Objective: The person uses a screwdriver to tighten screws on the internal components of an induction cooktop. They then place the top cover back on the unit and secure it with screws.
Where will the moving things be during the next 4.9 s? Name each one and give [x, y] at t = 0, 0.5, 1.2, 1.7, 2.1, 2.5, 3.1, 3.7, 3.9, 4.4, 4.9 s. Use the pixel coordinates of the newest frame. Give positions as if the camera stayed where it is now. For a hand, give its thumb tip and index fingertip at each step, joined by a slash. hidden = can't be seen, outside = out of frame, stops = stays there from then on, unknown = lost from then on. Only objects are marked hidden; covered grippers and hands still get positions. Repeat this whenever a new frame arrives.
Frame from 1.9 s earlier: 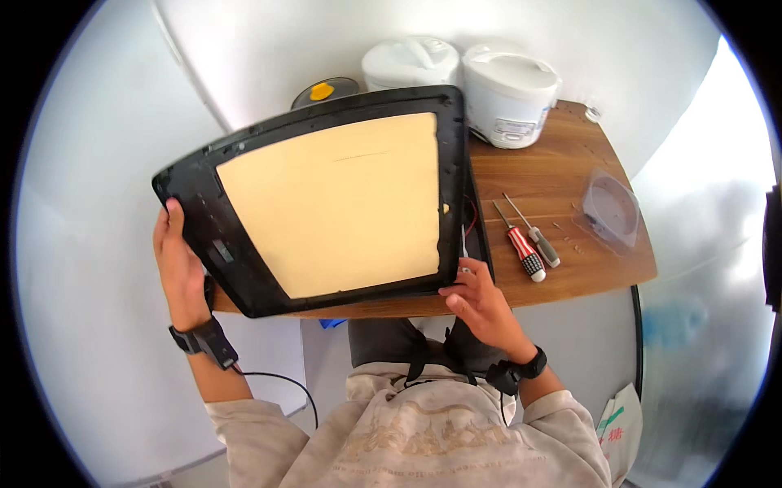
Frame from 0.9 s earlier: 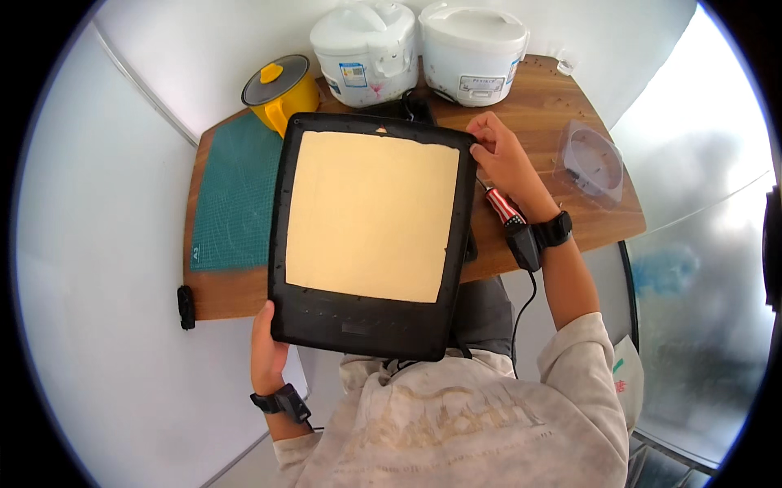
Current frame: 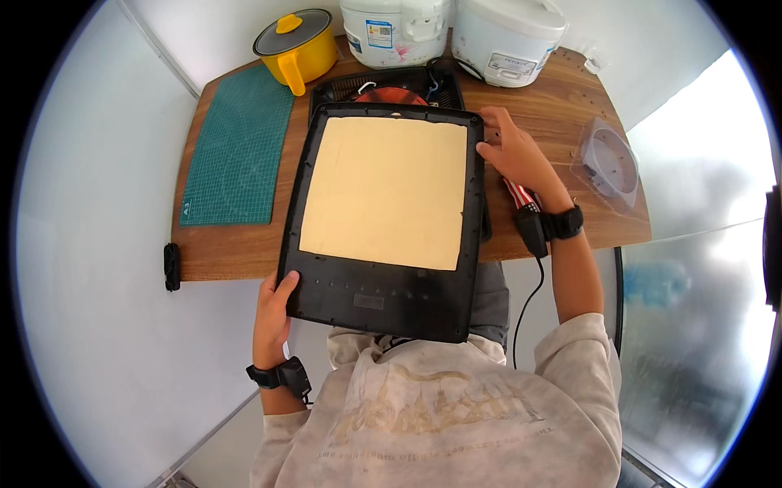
black cooktop top cover: [382, 217] [385, 218] [379, 218] [358, 220] [366, 212] [394, 207] [279, 123] [373, 183] [393, 167] [393, 153] [393, 157]
left hand: [295, 273]/[302, 264] [309, 280]/[297, 246] [374, 312]/[402, 302] [354, 307]/[371, 300] [354, 309]/[376, 299] [351, 307]/[363, 298] [194, 287]/[181, 252] [239, 239]/[272, 219] [304, 225]/[307, 218] [323, 218]/[317, 208] [325, 218]/[316, 209]
right hand: [480, 144]/[486, 115] [484, 229]/[491, 244] [463, 247]/[458, 274] [459, 239]/[434, 237] [437, 244]/[430, 205] [481, 226]/[448, 173] [434, 176]/[404, 156] [469, 176]/[455, 150] [468, 134]/[454, 129] [455, 121]/[464, 127] [459, 131]/[469, 133]

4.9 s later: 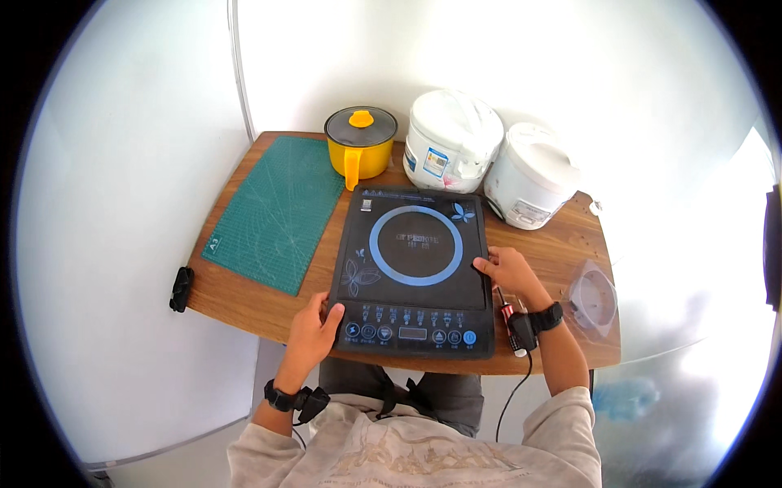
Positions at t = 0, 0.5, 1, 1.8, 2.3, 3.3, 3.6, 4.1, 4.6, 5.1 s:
left hand: [340, 307]/[331, 296] [345, 307]/[337, 296] [344, 310]/[332, 299] [341, 302]/[331, 305] [340, 301]/[329, 308] [377, 230]/[367, 201] [377, 225]/[364, 195] [360, 197]/[355, 186] [361, 191]/[360, 206] [349, 237]/[339, 222]
right hand: [473, 261]/[479, 263] [478, 266]/[488, 271] [471, 266]/[484, 274] [479, 288]/[484, 272] [480, 288]/[481, 287] [472, 222]/[479, 201] [474, 203]/[473, 211] [474, 205]/[476, 213] [475, 206]/[479, 218] [476, 259]/[479, 268]

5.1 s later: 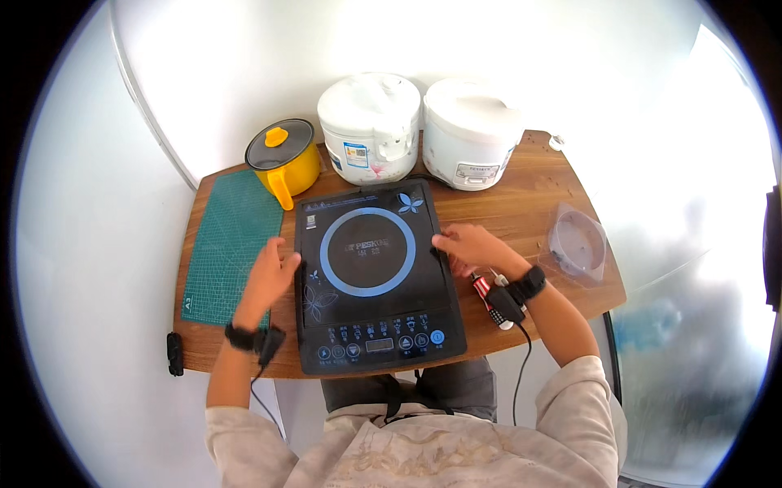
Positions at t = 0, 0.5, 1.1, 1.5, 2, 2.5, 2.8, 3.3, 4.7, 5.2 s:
black cooktop top cover: [373, 276] [366, 277] [327, 264] [239, 243] [215, 222] hidden hidden hidden hidden hidden
black induction cooktop base: hidden hidden [344, 263] [286, 252] [263, 261] [265, 281] [272, 287] [284, 294] [297, 326] [299, 323]
black power cord with plug: hidden hidden [443, 192] [331, 319] [331, 301] [367, 246] [369, 234] [365, 214] stops
left hand: [300, 255]/[289, 243] [398, 374]/[407, 346] [311, 359]/[285, 336] [247, 344]/[210, 323] [222, 333]/[191, 316] [203, 350]/[185, 329] [191, 336]/[185, 316] [195, 319]/[202, 305] [209, 321]/[224, 321] [229, 357]/[255, 368]
right hand: [435, 239]/[444, 246] [430, 284]/[442, 277] [343, 306]/[351, 286] [386, 269]/[384, 256] [337, 368]/[331, 347] [429, 310]/[428, 306] [433, 292]/[436, 289] [366, 284]/[384, 272] [347, 300]/[375, 302] [339, 264]/[356, 261]

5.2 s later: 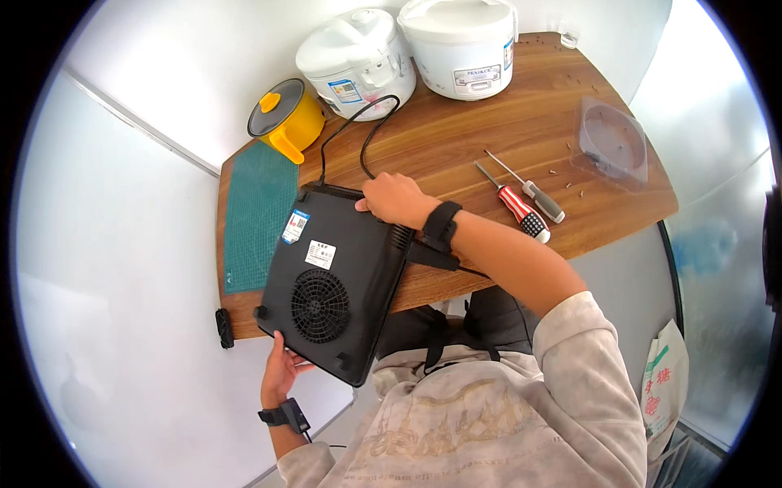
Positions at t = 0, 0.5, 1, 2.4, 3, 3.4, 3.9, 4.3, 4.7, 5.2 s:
black induction cooktop base: [334, 279] [352, 274] [372, 248] [394, 228] stops
left hand: [275, 330]/[304, 333] [302, 350]/[327, 357] [323, 348]/[352, 353] [356, 347]/[396, 359] [353, 347]/[392, 357] [350, 350]/[391, 361] [354, 350]/[392, 360] [361, 338]/[400, 349] [365, 342]/[402, 357] [326, 348]/[347, 355]
right hand: [357, 211]/[375, 204] [394, 184]/[403, 178] [459, 293]/[458, 278] [543, 184]/[547, 163] [542, 193]/[550, 168] [597, 219]/[601, 206] [596, 218]/[593, 214] [593, 215]/[593, 208] [597, 218]/[599, 203] [605, 227]/[604, 211]

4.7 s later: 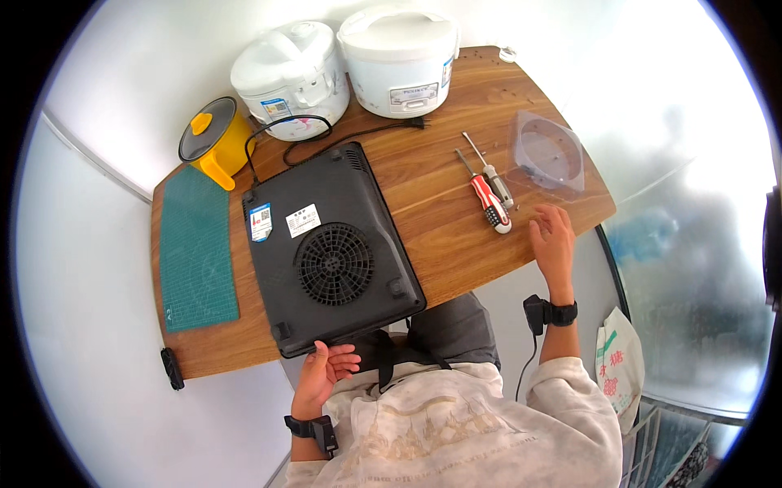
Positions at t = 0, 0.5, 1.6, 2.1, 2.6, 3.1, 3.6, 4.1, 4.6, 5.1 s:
black induction cooktop base: [329, 244] [329, 244] [321, 252] [325, 250] [329, 249] [332, 245] [336, 246] [340, 253] stops
left hand: [315, 339]/[349, 349] [281, 352]/[300, 354] [277, 300]/[266, 279] [271, 297]/[260, 272] [266, 294]/[265, 276] [237, 221]/[245, 213] [246, 188]/[257, 178] [262, 201]/[259, 184] stops
right hand: [535, 223]/[538, 209] [540, 236]/[540, 220] [416, 272]/[405, 249] [418, 276]/[406, 248] [420, 279]/[409, 258] [384, 174]/[384, 156] [361, 149]/[360, 139] [361, 165]/[358, 143] [364, 173]/[361, 140] [366, 191]/[363, 140]

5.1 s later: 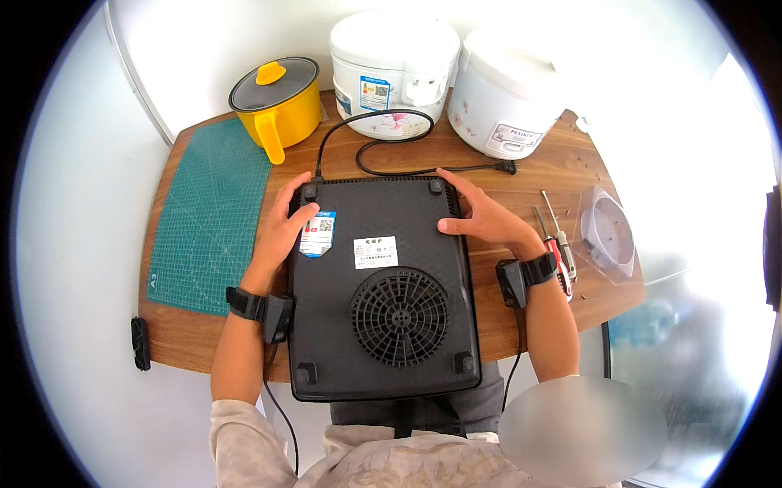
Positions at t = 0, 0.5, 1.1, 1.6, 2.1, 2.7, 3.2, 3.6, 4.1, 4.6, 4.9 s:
small metal screw: hidden hidden [568, 215] [568, 215] [568, 215] [568, 209] [549, 254] [527, 296] [479, 370] [482, 369] [475, 376]
left hand: [313, 208]/[310, 178] [310, 209]/[310, 183] [309, 209]/[308, 181] [310, 209]/[309, 182] [305, 204]/[303, 173] [308, 202]/[307, 173] [307, 203]/[306, 176] [310, 199]/[311, 174] [300, 202]/[288, 173] [447, 401]/[456, 353] [441, 385]/[445, 342]
right hand: [438, 229]/[441, 173] [435, 228]/[436, 173] [435, 229]/[446, 175] [437, 230]/[448, 177] [474, 230]/[478, 193] [574, 203]/[572, 201] [568, 202]/[565, 200] [537, 327]/[536, 320] [487, 374]/[488, 367] [486, 376]/[487, 369] [483, 381]/[485, 375]

